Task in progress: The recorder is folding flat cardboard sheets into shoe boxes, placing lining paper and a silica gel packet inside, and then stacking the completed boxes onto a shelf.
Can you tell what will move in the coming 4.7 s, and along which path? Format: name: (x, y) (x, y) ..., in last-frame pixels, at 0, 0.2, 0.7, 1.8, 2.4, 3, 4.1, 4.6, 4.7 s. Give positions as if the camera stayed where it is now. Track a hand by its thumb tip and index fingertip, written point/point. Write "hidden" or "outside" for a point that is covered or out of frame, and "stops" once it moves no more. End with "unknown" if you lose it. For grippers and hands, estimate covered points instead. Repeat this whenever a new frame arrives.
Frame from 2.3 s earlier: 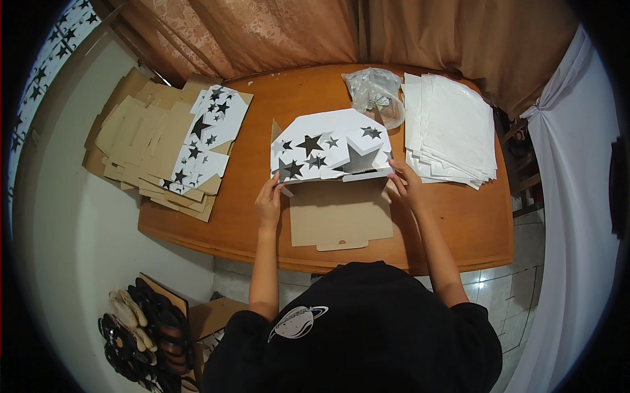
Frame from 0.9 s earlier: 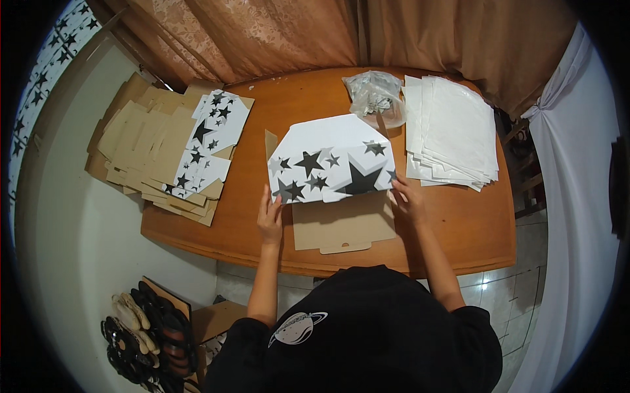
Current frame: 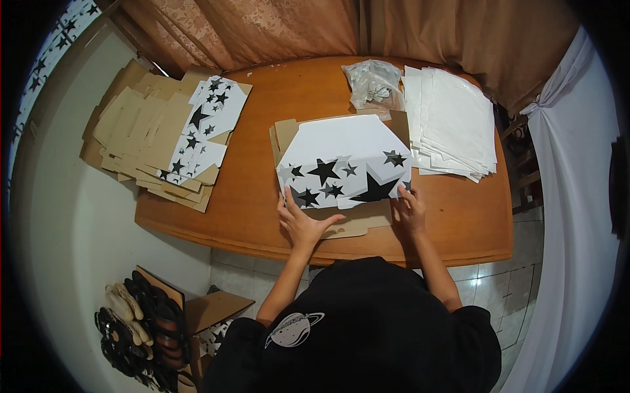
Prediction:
white cardboard shoe box with black stars: (343, 173) (340, 172) (332, 176) (335, 177) (335, 188) (320, 182) (336, 190) stops
left hand: (342, 218)/(287, 189) (340, 208)/(279, 189) (330, 218)/(273, 210) (277, 212)/(280, 211) (295, 223)/(268, 195) (300, 222)/(255, 192) (302, 224)/(295, 199) (334, 212)/(324, 184) (344, 215)/(335, 182)
right hand: (400, 201)/(399, 187) (396, 199)/(395, 187) (384, 213)/(396, 193) (383, 215)/(395, 202) (385, 215)/(388, 204) (345, 178)/(350, 150) (378, 190)/(376, 178) (388, 211)/(418, 201) (376, 213)/(408, 203)

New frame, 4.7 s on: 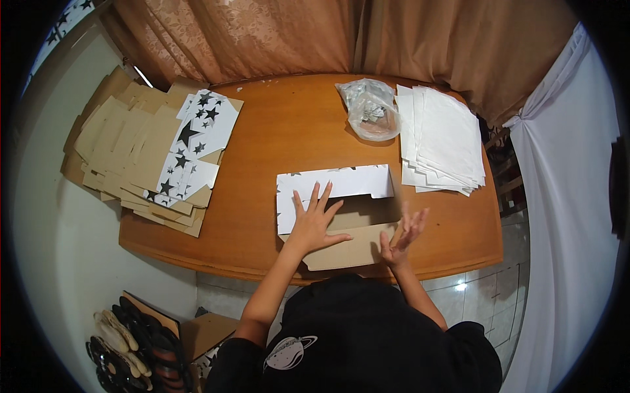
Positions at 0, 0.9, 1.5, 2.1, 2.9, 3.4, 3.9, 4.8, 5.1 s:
white cardboard shoe box with black stars: (341, 214) (338, 214) (336, 203) (337, 202) (337, 199) (335, 199) (338, 191) (325, 195) (334, 194)
left hand: (350, 237)/(338, 204) (317, 247)/(311, 217) (299, 221)/(285, 209) (295, 219)/(272, 202) (359, 220)/(352, 193) (383, 212)/(388, 168) (383, 215)/(394, 176) (271, 178)/(274, 157) (283, 180)/(279, 166)
right hand: (381, 234)/(416, 224) (378, 246)/(384, 217) (384, 211)/(390, 196) (385, 211)/(403, 186) (392, 208)/(400, 192) (388, 217)/(389, 201) (393, 233)/(413, 213) (352, 253)/(352, 218) (348, 250)/(346, 229)

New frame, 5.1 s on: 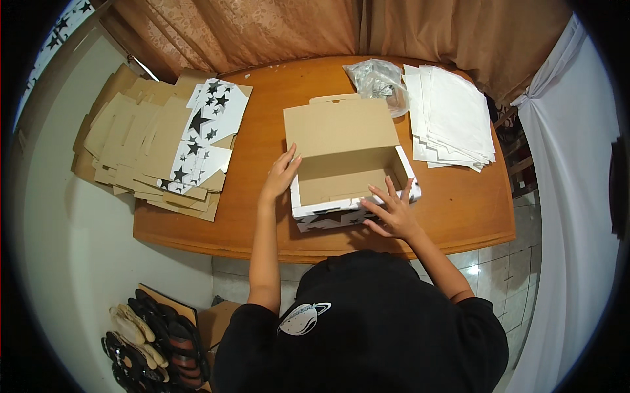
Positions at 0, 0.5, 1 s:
left hand: (299, 158)/(294, 145) (404, 162)/(403, 139) (421, 160)/(423, 143)
right hand: (365, 225)/(362, 203) (422, 172)/(423, 161) (430, 153)/(435, 144)

